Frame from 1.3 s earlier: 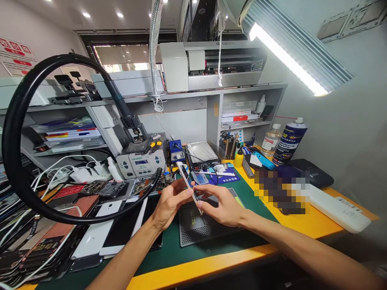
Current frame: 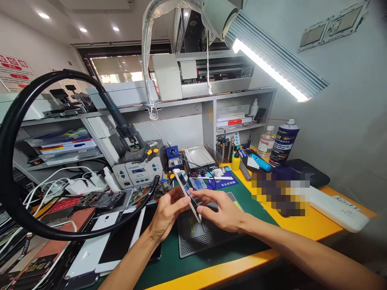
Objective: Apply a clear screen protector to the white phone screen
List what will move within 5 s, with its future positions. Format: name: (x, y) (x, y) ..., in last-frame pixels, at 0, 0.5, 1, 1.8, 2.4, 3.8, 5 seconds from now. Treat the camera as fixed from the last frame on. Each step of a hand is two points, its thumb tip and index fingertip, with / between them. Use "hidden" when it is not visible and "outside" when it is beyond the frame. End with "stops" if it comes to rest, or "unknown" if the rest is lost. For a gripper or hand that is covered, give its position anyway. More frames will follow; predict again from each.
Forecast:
white smartphone: (187, 195) (186, 194) (187, 195) (177, 193) (174, 191) (176, 192) (201, 222)
left hand: (189, 198)/(190, 186) (188, 196)/(190, 187) (188, 196)/(189, 188) (164, 189)/(179, 180) (162, 186)/(177, 176) (177, 193)/(182, 184) (177, 182)/(180, 190)
right hand: (198, 209)/(190, 194) (198, 207)/(191, 195) (199, 207)/(192, 193) (229, 168)/(211, 167) (236, 154)/(223, 155) (202, 177)/(201, 162) (221, 236)/(196, 205)

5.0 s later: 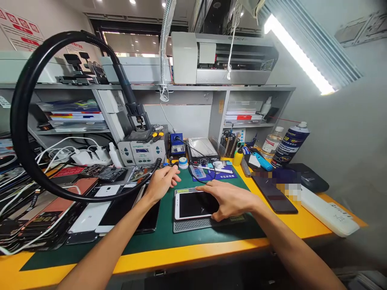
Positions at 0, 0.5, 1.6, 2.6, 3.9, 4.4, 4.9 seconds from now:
small white cleaning wipe: (218, 165) (218, 165) (211, 175) (194, 191) (196, 191) (194, 184) (195, 191)
left hand: (179, 165)/(180, 174) (178, 170)/(176, 176) (186, 180)/(186, 179) (188, 177)/(188, 187) (197, 188)/(192, 193) (192, 184)/(191, 183) (186, 186)/(193, 190)
right hand: (214, 220)/(194, 190) (214, 212)/(201, 188) (214, 169)/(216, 172) (198, 186)/(202, 189) (197, 183)/(200, 188) (198, 188)/(196, 186) (202, 182)/(193, 184)

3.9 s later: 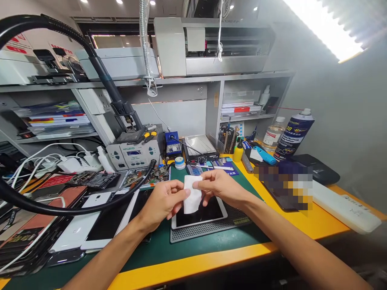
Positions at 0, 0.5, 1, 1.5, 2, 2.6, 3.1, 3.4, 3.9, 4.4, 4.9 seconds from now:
small white cleaning wipe: (192, 194) (190, 186) (192, 195) (191, 188) (191, 191) (199, 198) (193, 205) (218, 190) (220, 215) (217, 202) (213, 194)
left hand: (194, 190)/(188, 196) (187, 187)/(187, 186) (181, 189)/(189, 193) (189, 187)/(187, 187) (183, 190)/(189, 191) (194, 197)/(194, 196) (188, 204)/(192, 200) (178, 186)/(181, 181) (170, 176)/(170, 177) (164, 172)/(164, 174) (162, 171)/(164, 174)
right hand: (193, 185)/(198, 190) (195, 190)/(193, 189) (199, 184)/(189, 187) (192, 189)/(193, 190) (204, 188)/(193, 184) (205, 204)/(198, 188) (197, 209)/(188, 194) (216, 194)/(214, 194) (225, 221)/(220, 213) (221, 211)/(221, 210) (214, 198)/(219, 202)

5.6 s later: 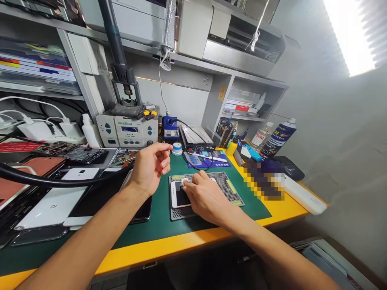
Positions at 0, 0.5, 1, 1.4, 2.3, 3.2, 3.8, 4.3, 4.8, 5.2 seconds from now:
small white cleaning wipe: (184, 183) (174, 189) (187, 187) (210, 180) (213, 179) (215, 183) (215, 188) (212, 192) (191, 190) (210, 192)
right hand: (186, 187)/(189, 192) (179, 196)/(181, 201) (191, 193)/(191, 197) (212, 183)/(214, 189) (216, 183)/(211, 183) (219, 190)/(213, 187) (220, 194)/(213, 190) (218, 199)/(210, 194) (197, 197)/(190, 193) (215, 200)/(207, 195)

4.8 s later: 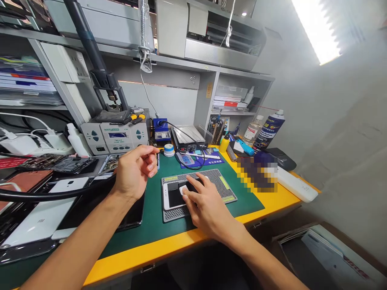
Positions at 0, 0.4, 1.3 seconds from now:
small white cleaning wipe: (183, 190) (202, 190) (209, 191)
right hand: (188, 197)/(182, 193) (207, 197)/(200, 193) (215, 200)/(208, 193)

